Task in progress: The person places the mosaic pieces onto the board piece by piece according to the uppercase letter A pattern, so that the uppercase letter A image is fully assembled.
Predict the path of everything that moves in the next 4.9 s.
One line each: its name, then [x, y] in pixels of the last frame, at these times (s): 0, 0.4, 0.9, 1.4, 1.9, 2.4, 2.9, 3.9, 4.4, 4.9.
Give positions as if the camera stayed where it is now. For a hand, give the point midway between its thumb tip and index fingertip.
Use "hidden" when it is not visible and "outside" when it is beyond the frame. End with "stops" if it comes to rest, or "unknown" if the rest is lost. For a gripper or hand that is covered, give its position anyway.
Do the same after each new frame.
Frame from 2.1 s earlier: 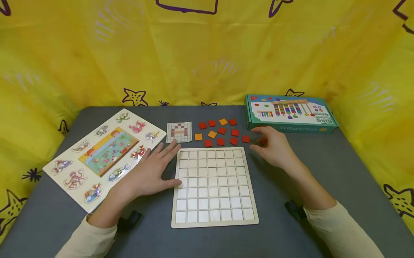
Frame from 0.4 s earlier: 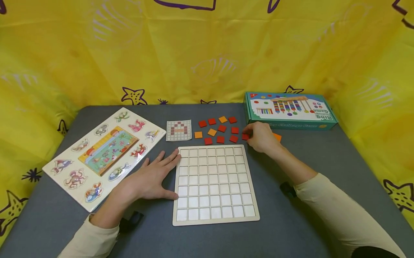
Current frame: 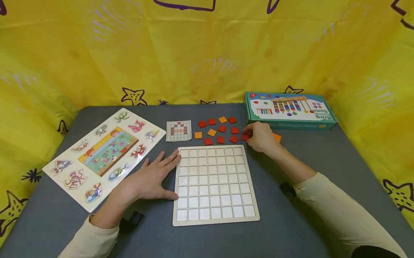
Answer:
red square mosaic tile: [245, 137] [244, 137] [236, 139] [226, 144] [217, 149] [213, 151] stops
right hand: [244, 137] [243, 137] [234, 141] [224, 146] [215, 151] [210, 153] [209, 153] [210, 151] [219, 140] [228, 137]

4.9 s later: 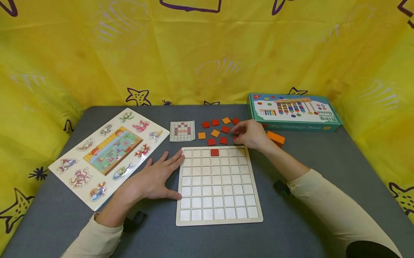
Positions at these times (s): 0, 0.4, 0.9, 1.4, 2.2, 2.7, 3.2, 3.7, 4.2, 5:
red square mosaic tile: [236, 140] [236, 140] [236, 139] [235, 139] [232, 140] [231, 146] [229, 152] [226, 158] stops
right hand: [231, 138] [234, 139] [235, 140] [235, 140] [231, 142] [229, 148] [228, 154] [225, 160] [223, 162] [223, 163]

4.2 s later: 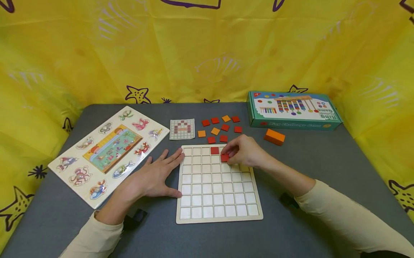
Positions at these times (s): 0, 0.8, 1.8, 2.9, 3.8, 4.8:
right hand: [223, 160] [223, 161] [222, 154] [223, 141] stops

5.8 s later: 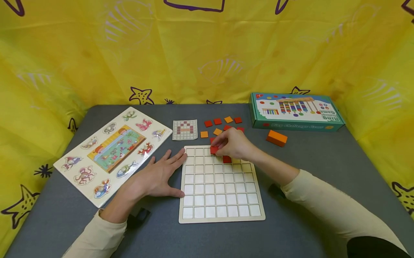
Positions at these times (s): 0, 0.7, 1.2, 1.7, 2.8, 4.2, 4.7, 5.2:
red square mosaic tile: [214, 150] [209, 157] stops
right hand: [212, 152] [207, 160] [206, 162] [206, 162] [209, 156] [235, 131] [238, 131] [238, 131]

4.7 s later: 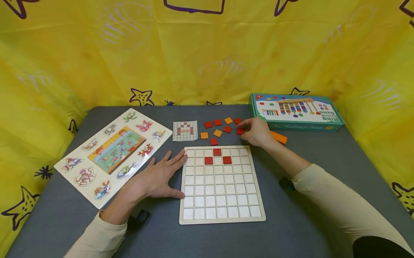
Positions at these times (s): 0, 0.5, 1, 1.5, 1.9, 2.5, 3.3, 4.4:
red square mosaic tile: [240, 132] [240, 132] [239, 133] [238, 134] [237, 136] [238, 145] [238, 163] [238, 168]
right hand: [238, 132] [238, 132] [238, 133] [237, 135] [236, 137] [236, 147] [237, 166] [238, 171]

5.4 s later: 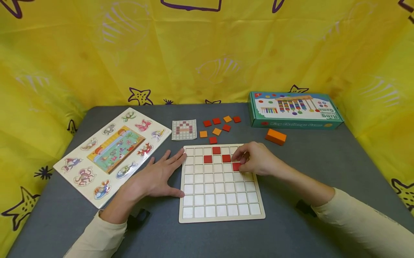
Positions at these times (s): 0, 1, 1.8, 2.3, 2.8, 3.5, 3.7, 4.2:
right hand: [235, 167] [223, 144] [214, 140] [212, 140] [210, 140] [210, 139] [210, 140] [208, 145]

